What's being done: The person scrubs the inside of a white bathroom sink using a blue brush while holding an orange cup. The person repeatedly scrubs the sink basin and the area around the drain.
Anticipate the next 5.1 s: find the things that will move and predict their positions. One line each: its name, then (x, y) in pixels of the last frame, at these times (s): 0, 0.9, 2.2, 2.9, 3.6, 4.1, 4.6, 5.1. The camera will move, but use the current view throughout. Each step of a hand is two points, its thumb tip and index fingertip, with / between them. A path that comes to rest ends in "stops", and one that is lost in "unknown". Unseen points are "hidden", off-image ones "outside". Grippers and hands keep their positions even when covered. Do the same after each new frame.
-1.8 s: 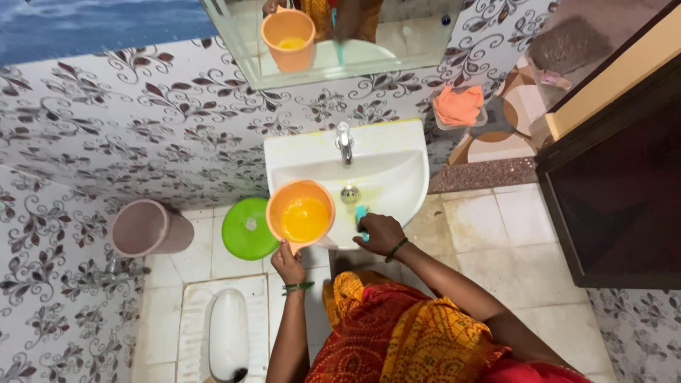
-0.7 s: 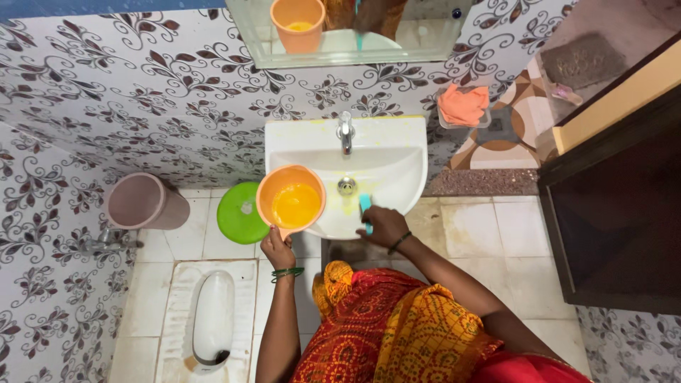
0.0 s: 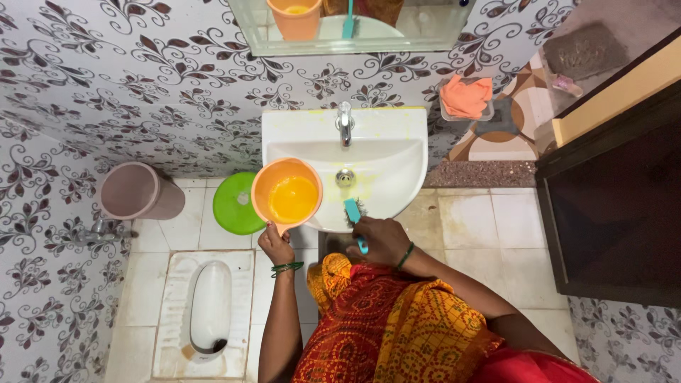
turquoise scrub brush: (355, 219) (378, 193) (348, 215) (339, 192) (327, 182) (354, 188) (366, 181) (372, 188)
right hand: (353, 251)/(361, 238) (357, 225)/(365, 214) (343, 233)/(352, 226) (333, 209)/(342, 204) (319, 198)/(328, 191) (337, 211)/(345, 205) (350, 209)/(356, 203) (358, 210)/(362, 206)

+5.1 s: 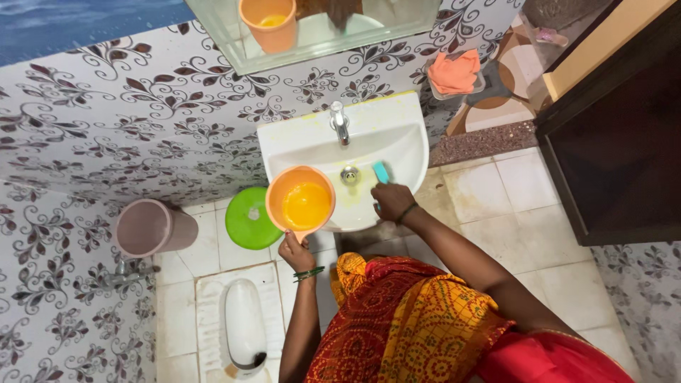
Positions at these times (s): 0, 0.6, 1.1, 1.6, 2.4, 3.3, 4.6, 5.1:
turquoise scrub brush: (382, 179) (377, 168) (376, 179) (381, 191) (389, 186) (384, 180) (358, 207) (353, 203)
right hand: (373, 204)/(376, 199) (372, 198)/(376, 192) (365, 205)/(375, 200) (377, 210)/(383, 211) (377, 216)/(385, 213) (378, 205)/(382, 204) (356, 225)/(360, 222) (350, 217)/(355, 214)

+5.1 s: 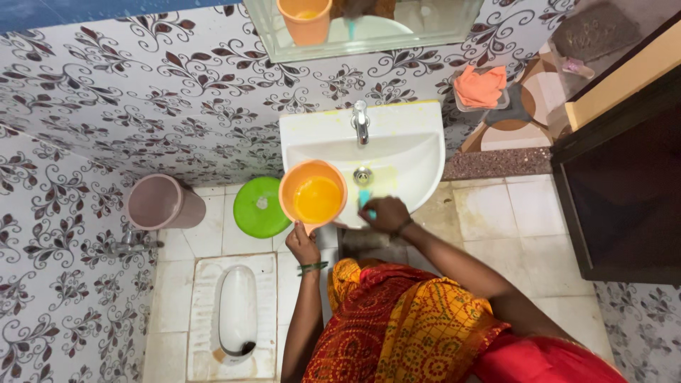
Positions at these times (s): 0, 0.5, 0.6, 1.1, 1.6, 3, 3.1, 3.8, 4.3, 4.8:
orange plastic mug: (313, 194) (310, 195) (307, 194) (302, 192) (304, 189) (295, 189) (295, 190) (299, 192) (312, 194) (313, 195)
turquoise scrub brush: (366, 202) (367, 194) (358, 210) (356, 207) (378, 206) (396, 175) (399, 178) (377, 209) (374, 200) (375, 199)
left hand: (296, 221)/(311, 237) (288, 223)/(303, 232) (286, 220)/(300, 232) (282, 220)/(302, 228) (285, 218)/(303, 226) (279, 219)/(296, 228) (279, 219)/(297, 229) (285, 221)/(303, 230) (297, 222)/(314, 231) (296, 223)/(314, 233)
right hand: (360, 215)/(365, 214) (365, 206)/(368, 202) (364, 222)/(365, 217) (362, 218)/(361, 214) (363, 234)/(370, 229) (381, 203)/(387, 200) (378, 203)/(385, 201) (368, 232)/(372, 229) (365, 216)/(371, 213) (367, 217)/(372, 214)

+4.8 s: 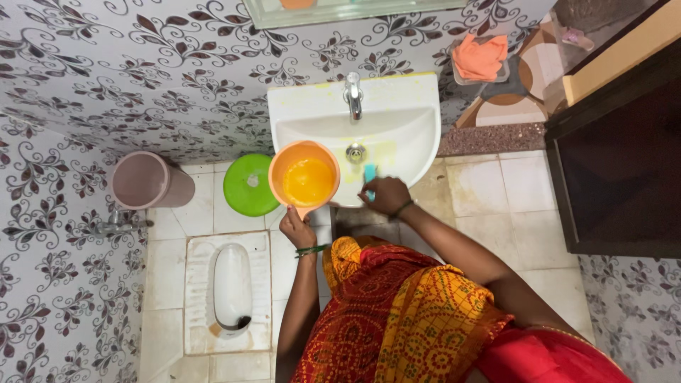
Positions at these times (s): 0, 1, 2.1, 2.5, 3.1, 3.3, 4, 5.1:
turquoise scrub brush: (369, 179) (384, 163) (375, 165) (375, 149) (389, 155) (357, 184) (301, 101) (352, 146)
right hand: (361, 197)/(366, 194) (364, 194)/(372, 191) (364, 187)/(368, 184) (371, 180)/(371, 175) (375, 186)/(383, 183) (363, 196)/(362, 192) (316, 126)/(311, 120) (365, 169)/(360, 158)

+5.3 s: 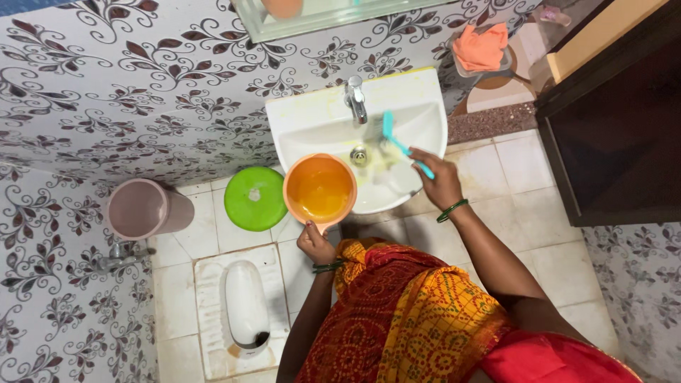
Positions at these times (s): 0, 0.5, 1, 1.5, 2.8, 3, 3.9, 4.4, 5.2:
turquoise scrub brush: (400, 145) (402, 99) (441, 119) (412, 129) (365, 187) (380, 153) (362, 189) (364, 193) (386, 155)
right hand: (413, 166)/(411, 155) (416, 127)/(413, 118) (460, 165)/(447, 158) (444, 159)/(440, 159) (378, 194)/(371, 189) (399, 163)/(386, 160) (374, 195)/(368, 189) (375, 207)/(372, 199) (373, 186)/(383, 179)

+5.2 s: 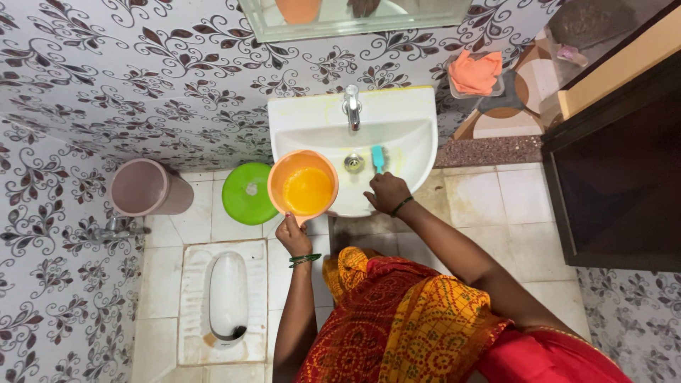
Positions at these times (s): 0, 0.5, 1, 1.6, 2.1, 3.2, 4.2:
turquoise scrub brush: (379, 166) (376, 168) (378, 169) (356, 170) (355, 174) (377, 167) (357, 168)
right hand: (362, 194)/(373, 189) (356, 191)/(366, 189) (360, 197)/(370, 196) (352, 188)/(355, 184) (347, 197)/(351, 191) (365, 189)/(371, 186) (352, 190)/(355, 183)

